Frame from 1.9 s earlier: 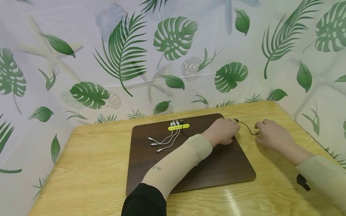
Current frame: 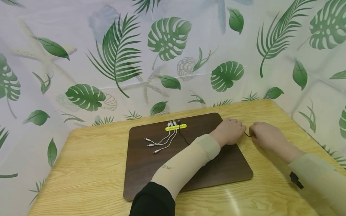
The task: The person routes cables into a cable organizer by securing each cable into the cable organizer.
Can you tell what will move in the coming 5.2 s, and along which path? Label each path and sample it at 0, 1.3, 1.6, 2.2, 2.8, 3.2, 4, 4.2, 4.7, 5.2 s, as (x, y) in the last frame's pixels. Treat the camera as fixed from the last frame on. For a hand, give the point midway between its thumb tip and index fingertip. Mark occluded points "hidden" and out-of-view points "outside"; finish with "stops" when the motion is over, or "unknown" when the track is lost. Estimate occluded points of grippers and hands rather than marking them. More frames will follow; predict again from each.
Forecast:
black cable: (247, 134) (243, 134) (240, 131) (235, 127) (231, 128) (228, 128) (221, 129) (219, 130) (214, 131) (208, 130)
left hand: (240, 131) (236, 128) (234, 124) (225, 121) (221, 120) (218, 120) (212, 123) (211, 124) (206, 124) (202, 123)
right hand: (252, 134) (248, 135) (246, 132) (243, 129) (239, 129) (237, 130) (231, 131) (229, 132) (225, 132) (220, 133)

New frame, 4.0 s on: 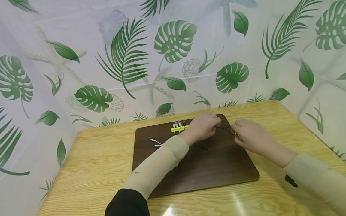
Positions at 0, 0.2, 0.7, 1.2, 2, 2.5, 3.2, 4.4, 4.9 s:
black cable: (226, 130) (224, 131) (219, 132) (213, 131) (205, 129) (201, 128) (198, 131) stops
left hand: (217, 124) (216, 125) (211, 124) (207, 124) (199, 121) (196, 121) (194, 121) stops
right hand: (236, 132) (235, 132) (230, 133) (225, 134) (217, 132) (214, 131) (210, 133) (208, 135) (208, 136)

